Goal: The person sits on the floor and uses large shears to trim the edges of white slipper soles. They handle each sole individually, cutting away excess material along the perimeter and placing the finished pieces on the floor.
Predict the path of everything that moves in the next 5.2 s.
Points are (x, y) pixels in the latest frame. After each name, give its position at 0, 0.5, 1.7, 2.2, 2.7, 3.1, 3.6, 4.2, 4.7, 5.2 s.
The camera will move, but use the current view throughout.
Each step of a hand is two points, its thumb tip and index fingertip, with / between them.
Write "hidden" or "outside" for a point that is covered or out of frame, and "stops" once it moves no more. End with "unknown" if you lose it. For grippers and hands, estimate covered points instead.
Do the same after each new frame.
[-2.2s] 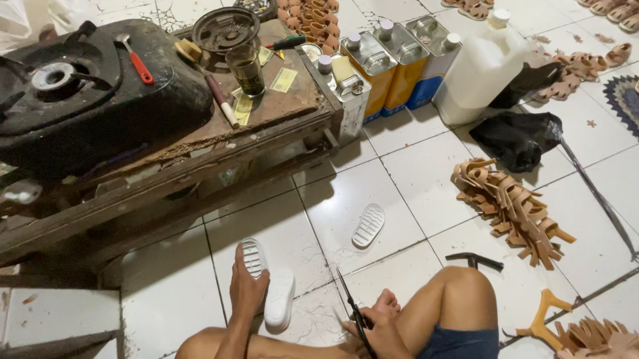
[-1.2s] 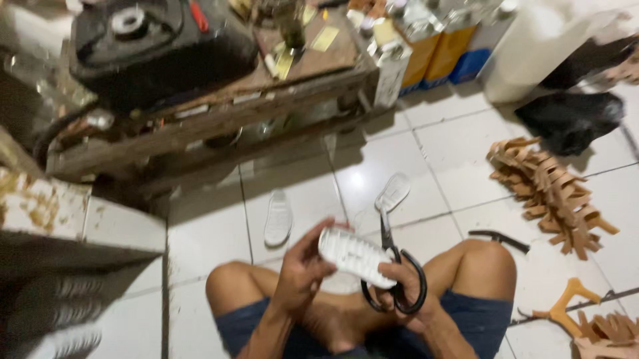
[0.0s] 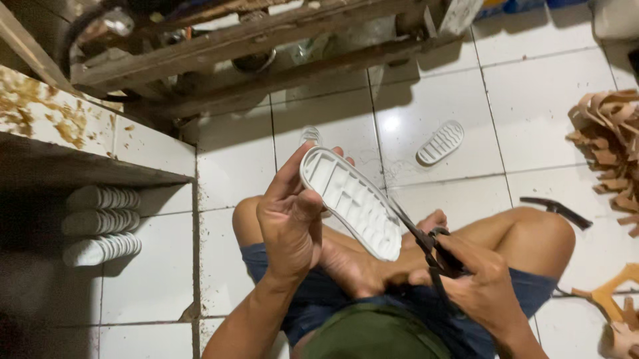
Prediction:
large black shears: (429, 247) (419, 237) (432, 233) (420, 258) (420, 254) (419, 259) (414, 256) (430, 228) (422, 251) (420, 249)
white slipper sole: (351, 203) (381, 253) (345, 267) (296, 227) (306, 237) (315, 215) (347, 230) (370, 243) (359, 232) (373, 259)
left hand: (312, 200)/(311, 147) (353, 224)/(357, 185) (381, 248)/(398, 232) (353, 248)/(320, 183) (358, 266)/(321, 194) (348, 265)/(322, 185) (372, 291)/(364, 211) (364, 283)/(369, 193) (324, 222)/(332, 175) (346, 246)/(351, 201)
right hand: (418, 274)/(435, 240) (424, 258)/(438, 240) (412, 259)/(406, 258) (409, 294)/(431, 251) (415, 279)/(435, 252) (410, 291)/(434, 261) (414, 277)/(431, 251) (412, 262)/(401, 238) (421, 282)/(441, 247) (432, 271)/(442, 248)

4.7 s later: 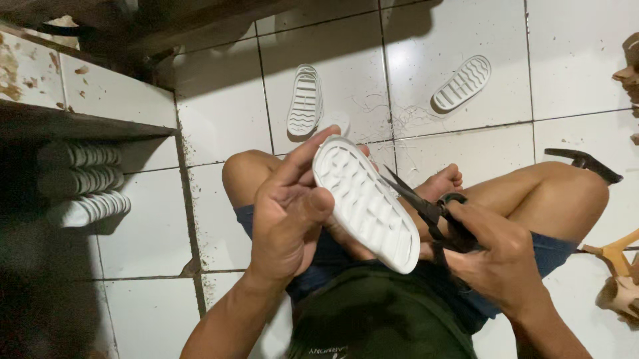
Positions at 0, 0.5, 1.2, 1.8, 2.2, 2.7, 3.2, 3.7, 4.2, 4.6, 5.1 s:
large black shears: (431, 214) (429, 212) (433, 216) (448, 216) (432, 210) (456, 184) (435, 226) (435, 224) (437, 220) (423, 222) (424, 209)
white slipper sole: (365, 203) (380, 232) (346, 265) (317, 244) (371, 230) (376, 242) (294, 208) (306, 215) (315, 203) (350, 212) (273, 171)
left hand: (324, 196)/(333, 133) (350, 221)/(356, 163) (335, 196)/(358, 236) (325, 170)/(370, 199) (342, 178)/(384, 201) (395, 223)/(400, 187) (346, 240)/(313, 147) (361, 255)/(331, 159) (356, 251)/(348, 179) (371, 279)/(374, 204) (298, 192)/(290, 166)
right hand: (428, 246)/(453, 210) (440, 235)/(454, 212) (436, 240)/(466, 216) (432, 243)/(455, 210) (439, 240)/(464, 208) (429, 217)/(414, 206) (424, 268)/(450, 223) (424, 254)/(462, 230) (439, 252)/(465, 217) (434, 247)/(450, 221) (426, 223)/(434, 208)

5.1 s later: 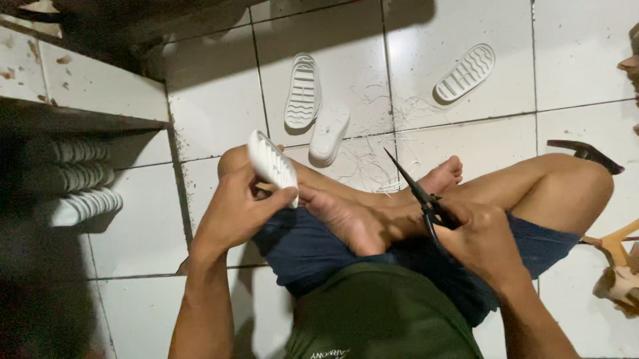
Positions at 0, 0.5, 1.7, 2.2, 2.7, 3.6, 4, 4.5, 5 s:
large black shears: (425, 202) (424, 179) (415, 193) (410, 184) (414, 176) (427, 183) (412, 193) (436, 171) (427, 207)
white slipper sole: (273, 167) (374, 167) (472, 72) stops
white slipper sole: (302, 92) (302, 92) (347, 140) (368, 167) (365, 188) (327, 221) (370, 197) (359, 216) (302, 165)
left hand: (298, 188)/(289, 160) (351, 147)/(363, 139) (307, 135)/(315, 80) (336, 158)/(343, 111) (342, 167)/(356, 131) (327, 144)/(382, 182) (343, 170)/(370, 137) (381, 167)/(398, 194) (353, 204)/(332, 128)
right hand: (428, 217)/(436, 202) (396, 192)/(396, 186) (406, 220)/(422, 196) (414, 210)/(412, 201) (412, 196)/(430, 194) (431, 208)/(447, 187) (415, 212)/(429, 197) (409, 201)/(424, 208) (412, 241)/(429, 205)

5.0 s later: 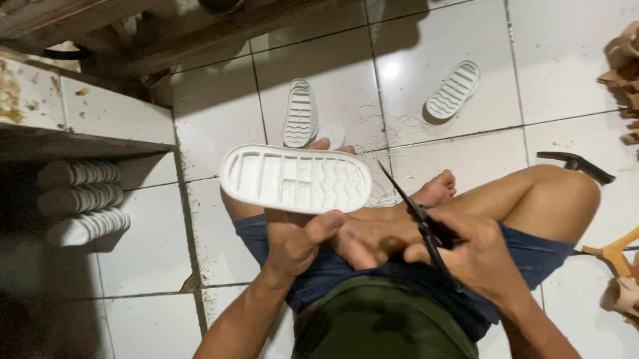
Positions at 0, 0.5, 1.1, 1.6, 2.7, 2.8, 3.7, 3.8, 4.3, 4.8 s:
large black shears: (421, 219) (420, 218) (422, 217) (397, 203) (418, 217) (420, 215) (436, 180) (429, 192) (427, 227) (406, 222)
white slipper sole: (296, 179) (296, 208) (316, 191) (335, 216) (373, 244) (371, 254) (354, 231) (345, 232) (305, 218) (353, 231)
left hand: (345, 216)/(324, 145) (362, 237)/(317, 154) (350, 246)/(348, 180) (346, 300)/(368, 233) (337, 210)/(345, 170) (329, 206)/(350, 178) (393, 255)/(396, 214) (387, 256)/(380, 197) (365, 239)/(331, 162) (366, 292)/(379, 223)
right hand: (408, 253)/(424, 218) (428, 241)/(442, 221) (434, 244)/(451, 224) (416, 227)/(426, 204) (428, 244)/(446, 219) (434, 238)/(447, 215) (418, 212)/(416, 209) (420, 216)/(415, 223) (420, 262)/(445, 233) (420, 243)/(428, 222)

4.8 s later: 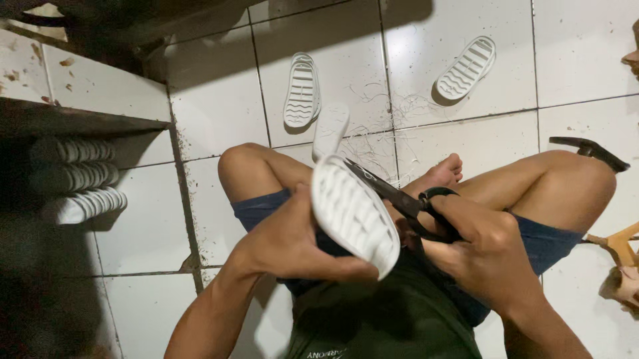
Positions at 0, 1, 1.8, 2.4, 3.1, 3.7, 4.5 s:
large black shears: (409, 207) (426, 162) (429, 167) (411, 194) (422, 188) (443, 166) (422, 205)
white slipper sole: (354, 216) (483, 60) stops
white slipper sole: (301, 91) (299, 80) (388, 163) (374, 182) (352, 233) (363, 206) (305, 187)
left hand: (367, 279)/(382, 209) (316, 86)/(294, 67) (358, 141)/(360, 105) (352, 162)/(347, 118) (342, 162)/(370, 186) (402, 222)/(414, 184) (357, 223)/(346, 166)
right hand: (422, 230)/(432, 208) (410, 164)/(404, 171) (417, 178)/(407, 179) (417, 215)/(425, 193) (425, 213)/(451, 195) (423, 194)/(413, 199) (418, 236)/(443, 206)

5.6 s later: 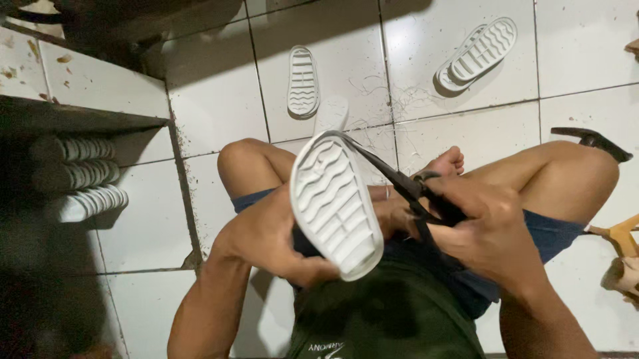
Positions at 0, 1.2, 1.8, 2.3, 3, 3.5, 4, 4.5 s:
large black shears: (410, 188) (420, 195) (429, 199) (432, 194) (436, 197) (440, 207) (433, 193) (439, 202)
white slipper sole: (335, 205) (372, 206) (350, 247) (341, 249) (340, 247) (316, 244) (362, 212) (369, 205)
left hand: (347, 280)/(381, 217) (345, 203)/(345, 142) (330, 205)/(365, 199) (331, 184)/(374, 211) (336, 176)/(379, 216) (335, 173)/(371, 216) (332, 153)/(392, 186) (339, 169)/(382, 173)
right hand: (415, 220)/(427, 196) (429, 220)/(443, 195) (433, 221)/(464, 202) (439, 214)/(466, 193) (444, 218)/(471, 198) (444, 233)/(473, 204) (439, 214)/(456, 179) (424, 221)/(447, 206)

